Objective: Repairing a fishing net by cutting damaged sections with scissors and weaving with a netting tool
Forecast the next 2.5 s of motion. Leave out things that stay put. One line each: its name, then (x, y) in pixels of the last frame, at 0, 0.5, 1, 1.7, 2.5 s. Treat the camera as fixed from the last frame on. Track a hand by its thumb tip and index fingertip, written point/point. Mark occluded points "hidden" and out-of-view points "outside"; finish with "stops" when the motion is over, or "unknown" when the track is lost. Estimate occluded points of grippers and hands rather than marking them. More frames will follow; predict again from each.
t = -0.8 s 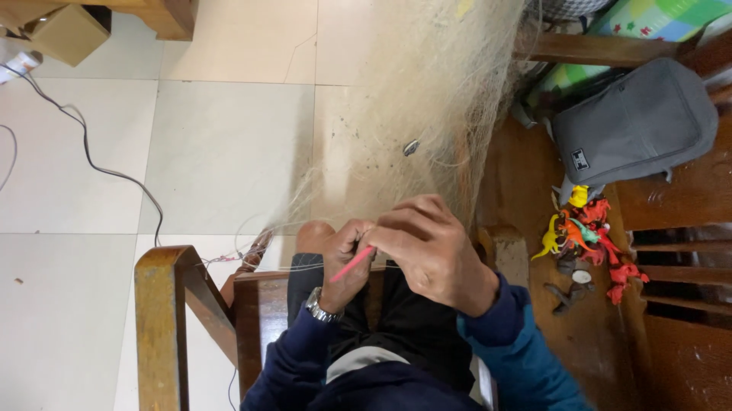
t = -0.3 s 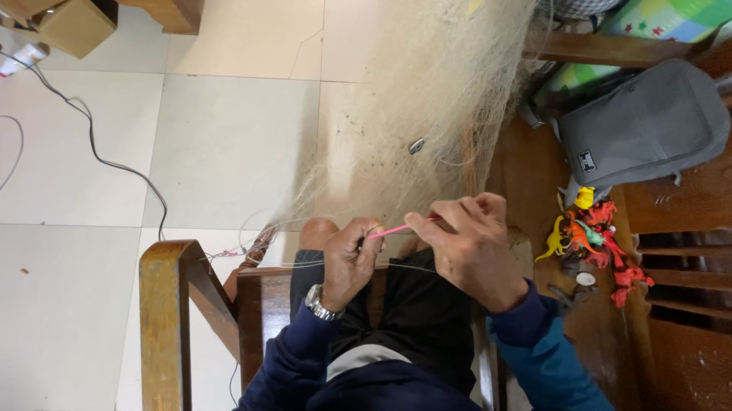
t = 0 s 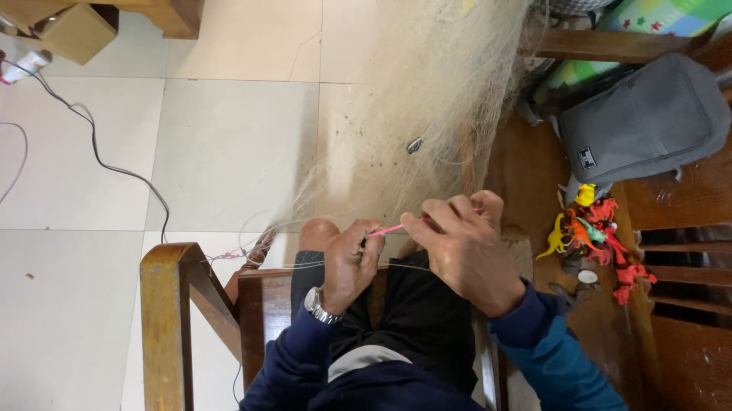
pink netting needle: (392, 228) (392, 272) hidden hidden (157, 409)
left hand: (381, 230)/(384, 237) (385, 232)/(389, 243) (380, 231)/(381, 257) (371, 238)/(374, 256) (372, 239)/(372, 253)
right hand: (421, 233)/(407, 228) (403, 257)/(382, 247) outside outside (192, 390)/(166, 382)

